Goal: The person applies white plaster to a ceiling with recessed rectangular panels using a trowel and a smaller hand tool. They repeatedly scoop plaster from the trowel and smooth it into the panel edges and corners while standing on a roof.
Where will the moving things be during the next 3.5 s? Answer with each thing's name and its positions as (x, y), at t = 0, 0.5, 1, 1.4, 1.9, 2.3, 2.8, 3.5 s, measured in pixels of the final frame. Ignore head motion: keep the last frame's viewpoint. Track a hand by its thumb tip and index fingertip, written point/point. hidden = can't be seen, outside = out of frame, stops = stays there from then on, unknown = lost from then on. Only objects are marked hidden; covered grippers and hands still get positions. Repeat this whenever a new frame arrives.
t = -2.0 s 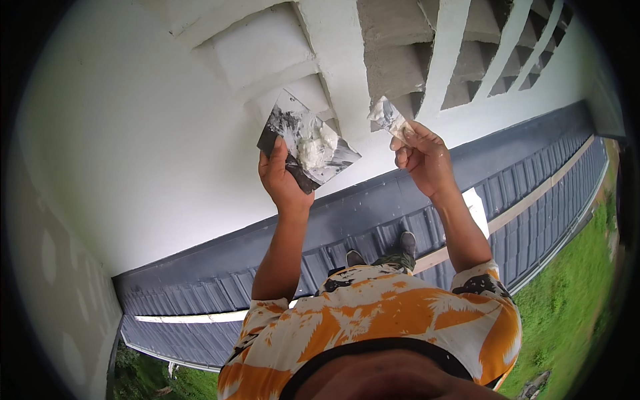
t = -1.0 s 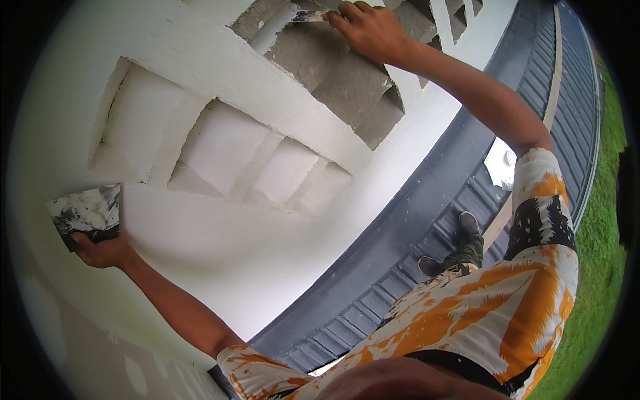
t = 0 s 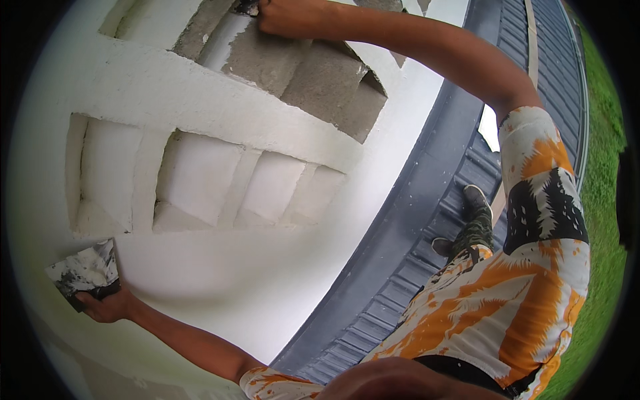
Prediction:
small narrow putty knife: (248, 8) (251, 7) (251, 6) (264, 16) (249, 13) hidden hidden (250, 16)
right hand: (276, 22)/(279, 12) (277, 21)/(284, 12) (284, 15)/(287, 8) (296, 21)/(292, 12) (281, 20)/(271, 9) (274, 21)/(268, 9) (268, 25)/(267, 14) (282, 15)/(282, 8)

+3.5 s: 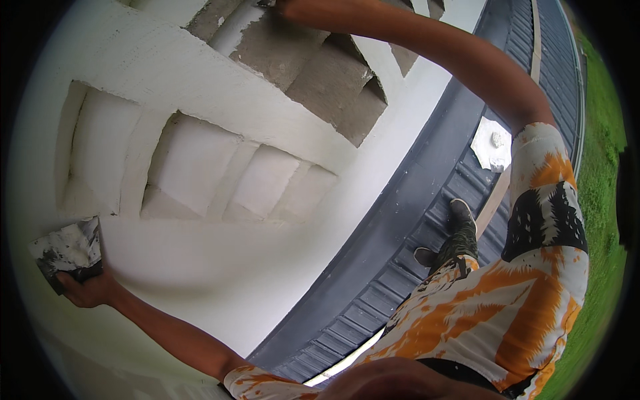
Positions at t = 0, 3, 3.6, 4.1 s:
wide black-handled plaster trowel: (68, 253) (80, 237) (78, 243) (76, 246)
small narrow putty knife: (268, 3) (290, 4) (305, 6) (263, 28)
left hand: (57, 272)/(51, 263) (75, 255)/(62, 260) (76, 255)/(62, 263) (71, 258)/(63, 263)
right hand: (301, 7)/(301, 0) (319, 3)/outside (328, 21)/(320, 18) (284, 43)/(271, 39)

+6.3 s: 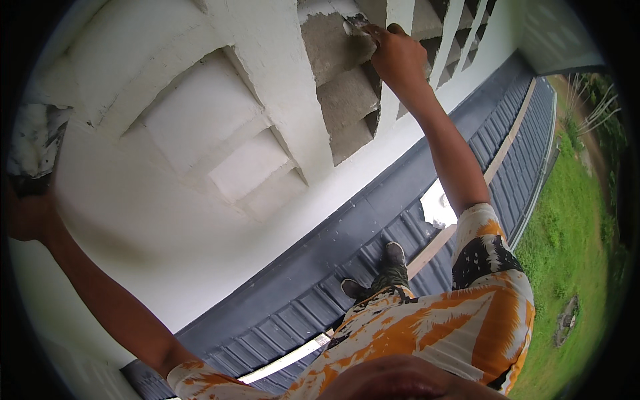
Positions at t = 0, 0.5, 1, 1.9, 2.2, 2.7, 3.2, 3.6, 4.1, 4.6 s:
small narrow putty knife: (361, 24) (362, 20) (372, 49) (382, 56) (378, 67) (364, 17) (379, 53) (370, 49) (375, 52) (372, 55)
right hand: (383, 45)/(368, 28) (383, 42)/(369, 23) (385, 82)/(375, 58) (402, 82)/(391, 61) (392, 84)/(387, 65) (385, 35)/(368, 16) (387, 79)/(383, 62) (381, 76)/(375, 55) (391, 79)/(380, 58) (389, 84)/(379, 58)

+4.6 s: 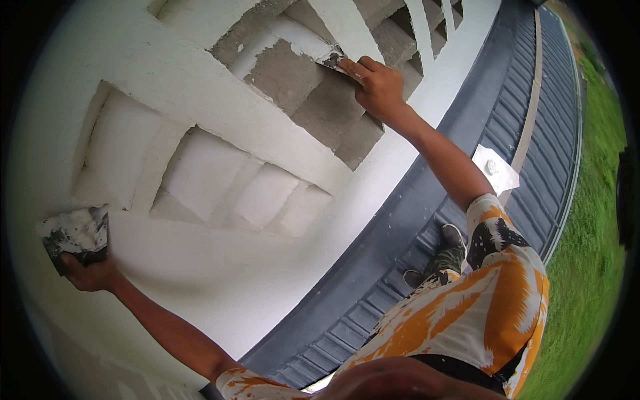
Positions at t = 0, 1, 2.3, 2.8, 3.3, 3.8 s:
wide black-handled plaster trowel: (75, 236) (294, 206) (345, 283) (356, 299) stops
small narrow putty knife: (335, 61) (357, 165) (280, 53) (292, 55) (325, 69) (322, 50)
left hand: (68, 247)/(60, 247) (264, 216)/(261, 204) (332, 292)/(328, 287) (342, 305)/(342, 299) (344, 307)/(344, 300) (341, 303)/(341, 296)
right hand: (364, 80)/(340, 61) (390, 158)/(368, 159) (308, 58)/(281, 51) (311, 46)/(283, 40) (343, 74)/(328, 67) (344, 57)/(326, 47)

